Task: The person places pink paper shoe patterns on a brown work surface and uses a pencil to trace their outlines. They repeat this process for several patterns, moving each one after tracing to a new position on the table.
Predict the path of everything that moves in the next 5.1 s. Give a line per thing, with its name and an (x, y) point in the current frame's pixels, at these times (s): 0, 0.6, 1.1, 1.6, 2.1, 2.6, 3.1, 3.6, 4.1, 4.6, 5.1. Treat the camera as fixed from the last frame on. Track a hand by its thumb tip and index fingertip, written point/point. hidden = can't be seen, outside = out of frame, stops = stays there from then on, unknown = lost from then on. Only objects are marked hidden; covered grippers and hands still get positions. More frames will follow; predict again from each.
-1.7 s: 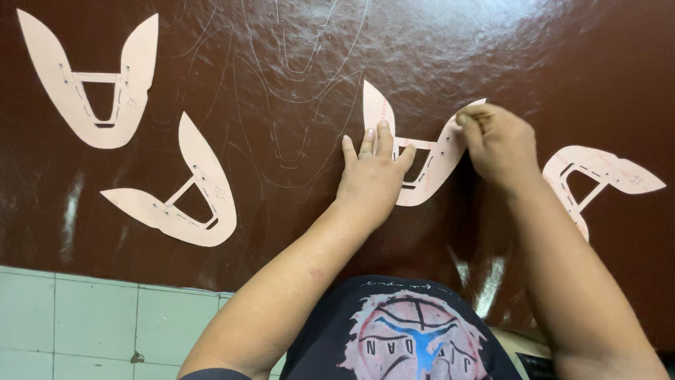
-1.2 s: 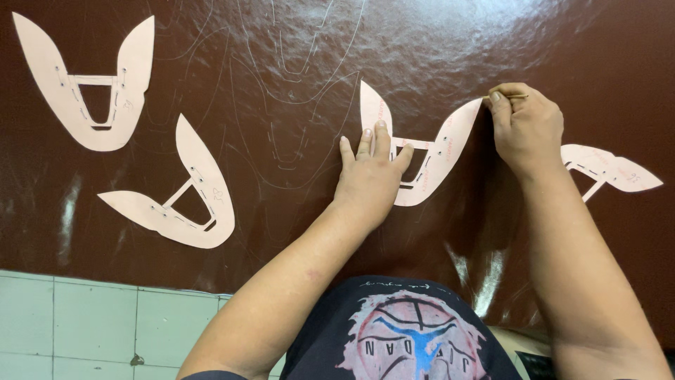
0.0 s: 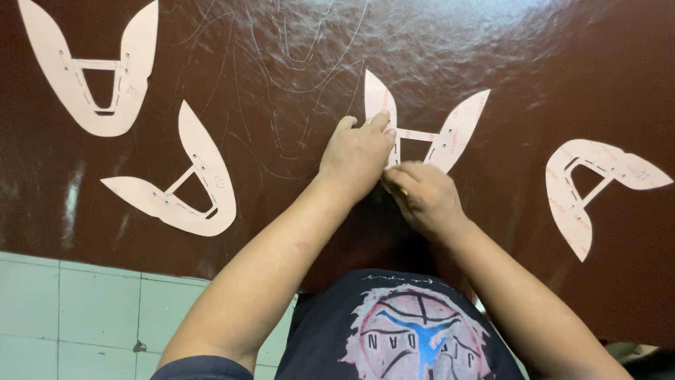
pink paper shoe pattern: (418, 135) (384, 107) (381, 96) (415, 133) stops
thin gold tracing pencil: (402, 190) (380, 143) (374, 125) (424, 152) (406, 158) (412, 164) (413, 168) (423, 179) (434, 176) (440, 174) (451, 156)
left hand: (382, 148)/(387, 138) (437, 157)/(432, 138) (437, 167)/(435, 147) (384, 172)/(388, 138) (387, 171)/(385, 139) (388, 174)/(386, 131) (386, 173)/(394, 127) (380, 161)/(392, 127) stops
right hand: (388, 190)/(386, 179) (389, 147)/(384, 139) (379, 144)/(373, 131) (418, 154)/(417, 144) (409, 166)/(403, 158) (413, 170)/(408, 163) (409, 172)/(407, 166) (418, 183)/(416, 175) (430, 182)/(431, 178) (435, 176)/(438, 172) (446, 157)/(448, 152)

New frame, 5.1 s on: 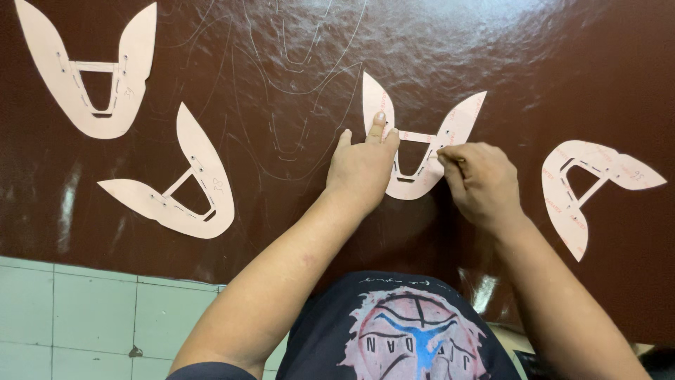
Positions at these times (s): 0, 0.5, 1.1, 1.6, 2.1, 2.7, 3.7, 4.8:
pink paper shoe pattern: (416, 137) (414, 137) (414, 137) (402, 133) (397, 137) (411, 136) (392, 163) (433, 54)
thin gold tracing pencil: (449, 157) (468, 145) (461, 134) (411, 125) (409, 133) (427, 126) (471, 150) (514, 54)
left hand: (377, 160)/(390, 130) (380, 167)/(383, 125) (383, 174)/(383, 145) (384, 171)/(376, 159) (385, 169)/(377, 161) (381, 172)/(374, 161) (384, 196)/(380, 176) (383, 71)/(384, 24)
right hand: (444, 158)/(447, 154) (462, 144)/(464, 140) (465, 136)/(465, 132) (408, 128)/(403, 121) (404, 134)/(403, 129) (433, 128)/(423, 123) (449, 148)/(451, 141) (484, 56)/(497, 32)

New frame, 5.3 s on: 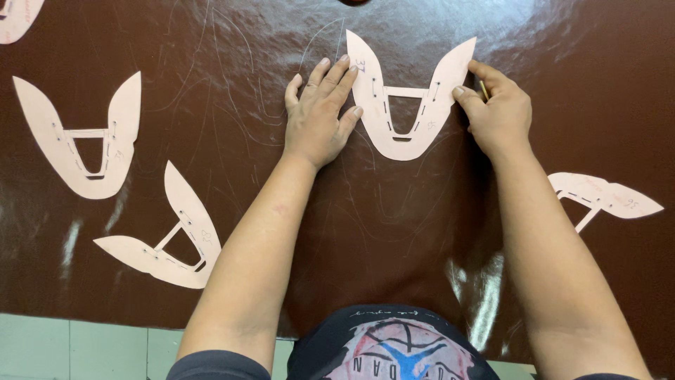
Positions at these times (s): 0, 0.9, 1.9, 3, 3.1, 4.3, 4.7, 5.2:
pink paper shoe pattern: (406, 92) (406, 92) (406, 92) (367, 56) (371, 103) (400, 92) (396, 91) (409, 93)
thin gold tracing pencil: (484, 90) (484, 90) (483, 91) (361, 83) (358, 57) (412, 80) (418, 87) (432, 124)
left hand: (359, 111)/(354, 71) (364, 114)/(357, 73) (379, 139)/(360, 79) (419, 121)/(406, 75) (416, 114)/(397, 70) (377, 115)/(377, 95) (375, 113)/(375, 79) (377, 120)/(377, 84)
right hand: (456, 92)/(469, 64) (456, 92)/(470, 65) (456, 94)/(473, 68) (365, 92)/(363, 92) (365, 67)/(360, 68) (409, 81)/(408, 77) (409, 89)/(410, 86) (429, 126)/(425, 123)

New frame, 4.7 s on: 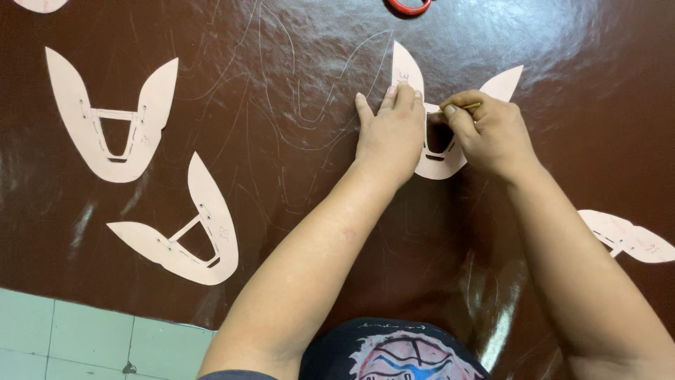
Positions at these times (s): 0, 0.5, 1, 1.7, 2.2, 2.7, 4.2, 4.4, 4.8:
pink paper shoe pattern: (435, 109) (447, 112) (450, 111) (450, 112) (449, 112) (446, 112) (440, 111) stops
thin gold tracing pencil: (459, 108) (468, 146) (500, 104) (531, 61) (548, 59) (489, 153) (485, 129) (484, 126) hidden
left hand: (410, 128)/(414, 94) (411, 135)/(414, 99) (416, 139)/(446, 106) (417, 134)/(447, 106) (415, 137)/(447, 108) (415, 136)/(447, 108) (440, 165)/(434, 139) (440, 163)/(449, 135) (444, 166)/(454, 135)
right hand: (450, 109)/(449, 105) (464, 148)/(459, 144) (490, 101)/(487, 103) (532, 58)/(530, 60) (549, 57)/(546, 62) (485, 153)/(486, 146) (463, 151)/(482, 109) (467, 150)/(482, 109) (470, 116)/(462, 107)

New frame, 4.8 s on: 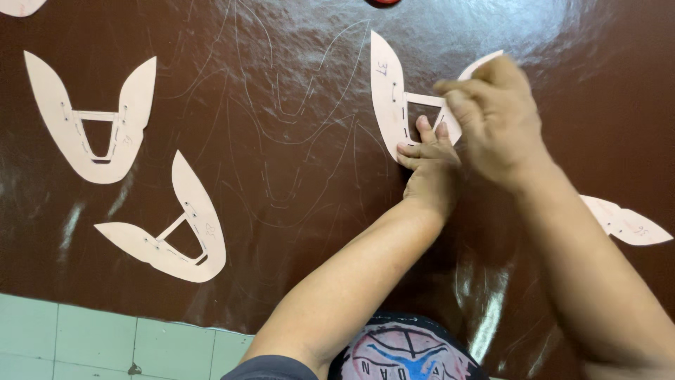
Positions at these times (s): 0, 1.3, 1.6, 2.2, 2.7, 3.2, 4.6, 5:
pink paper shoe pattern: (424, 99) (414, 98) (410, 98) (426, 100) (404, 100) (409, 100) (423, 102) (421, 102)
thin gold tracing pencil: hidden (419, 106) (413, 108) (412, 128) (405, 94) (403, 89) hidden (456, 129)
left hand: (433, 156)/(442, 124) (432, 167)/(431, 138) (433, 182)/(433, 155) (434, 186)/(434, 160) (432, 168)/(427, 145) (429, 172)/(434, 147) (399, 162)/(388, 108) (397, 160)/(388, 106)
right hand: (452, 102)/(445, 94) (427, 101)/(428, 96) (414, 112)/(414, 104) (413, 129)/(417, 128) (415, 96)/(416, 92) (409, 87)/(409, 85) (462, 123)/(479, 83) (453, 125)/(445, 128)

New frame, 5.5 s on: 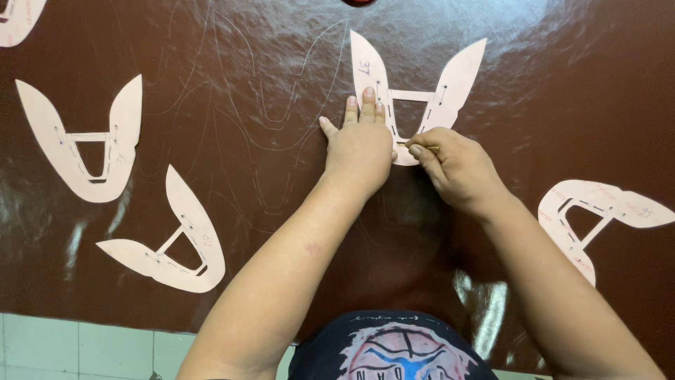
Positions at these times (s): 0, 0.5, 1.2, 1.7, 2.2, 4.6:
pink paper shoe pattern: (411, 95) (412, 95) (413, 96) (413, 96) (413, 96) (281, 148)
thin gold tracing pencil: (420, 146) (448, 126) (460, 103) (462, 100) (475, 85) (453, 235)
right hand: (414, 148)/(413, 143) (440, 126)/(444, 125) (454, 98)/(454, 99) (456, 99)/(455, 100) (469, 78)/(468, 82) (459, 228)/(442, 234)

